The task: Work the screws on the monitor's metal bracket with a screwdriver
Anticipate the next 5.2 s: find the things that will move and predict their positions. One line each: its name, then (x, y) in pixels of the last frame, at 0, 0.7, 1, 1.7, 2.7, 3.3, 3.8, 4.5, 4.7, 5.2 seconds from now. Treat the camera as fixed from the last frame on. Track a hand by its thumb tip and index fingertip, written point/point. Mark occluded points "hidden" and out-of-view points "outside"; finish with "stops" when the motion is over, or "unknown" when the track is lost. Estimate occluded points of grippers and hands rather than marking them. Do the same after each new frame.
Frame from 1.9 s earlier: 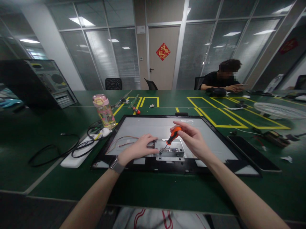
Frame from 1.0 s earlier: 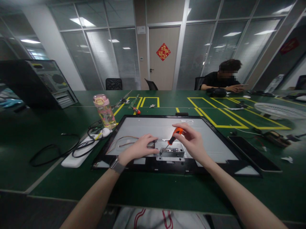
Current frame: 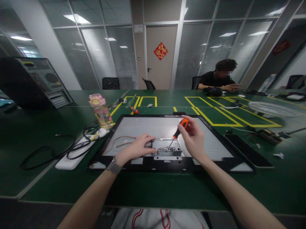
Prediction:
orange and black screwdriver: (177, 134) (182, 135) (182, 135) (181, 137) (184, 136) (184, 135) (185, 137) stops
right hand: (172, 131)/(173, 122) (173, 131)/(173, 125) (173, 131)/(173, 124) (173, 138)/(171, 128) (186, 131)/(179, 124) (182, 131)/(178, 123) (180, 133)/(178, 127) (186, 131)/(178, 126) (183, 133)/(178, 125) (181, 134)/(178, 129)

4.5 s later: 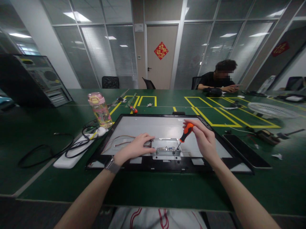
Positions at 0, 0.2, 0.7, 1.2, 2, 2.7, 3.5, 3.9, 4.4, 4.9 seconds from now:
right hand: (185, 131)/(178, 126) (182, 133)/(177, 125) (180, 133)/(178, 129) (181, 133)/(177, 126) (179, 134)/(178, 127) (182, 132)/(177, 126) (180, 133)/(177, 129) (182, 134)/(179, 132) (184, 131)/(179, 130) (183, 132)/(179, 130)

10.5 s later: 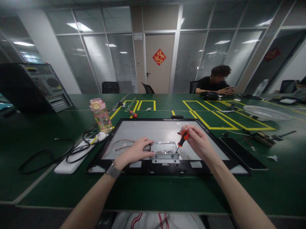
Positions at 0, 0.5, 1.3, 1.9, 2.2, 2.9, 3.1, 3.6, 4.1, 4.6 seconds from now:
right hand: (182, 134)/(177, 135) (181, 134)/(176, 131) (178, 137)/(173, 133) (174, 140)/(171, 134) (173, 143)/(169, 138) (177, 136)/(173, 129) (179, 136)/(173, 130) (178, 137)/(173, 132) (180, 135)/(174, 127) (178, 136)/(173, 128)

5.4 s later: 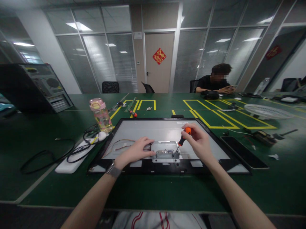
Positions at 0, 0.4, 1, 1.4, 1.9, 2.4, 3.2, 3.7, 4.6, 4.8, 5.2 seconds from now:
right hand: (174, 137)/(175, 134) (179, 136)/(174, 135) (178, 137)/(175, 136) (178, 136)/(174, 134) (178, 137)/(175, 134) (178, 137)/(176, 134) (181, 134)/(174, 129) (179, 135)/(173, 130) (180, 135)/(174, 130) (176, 137)/(175, 133) (181, 134)/(174, 130)

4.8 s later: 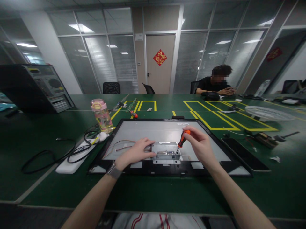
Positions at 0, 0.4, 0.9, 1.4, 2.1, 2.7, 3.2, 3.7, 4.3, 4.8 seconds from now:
right hand: (177, 139)/(176, 134) (182, 136)/(175, 131) (181, 137)/(178, 137) (181, 137)/(178, 137) (181, 135)/(175, 131) (181, 135)/(174, 130) (182, 135)/(175, 133) (176, 140)/(176, 134) (181, 136)/(175, 130) (177, 138)/(174, 129)

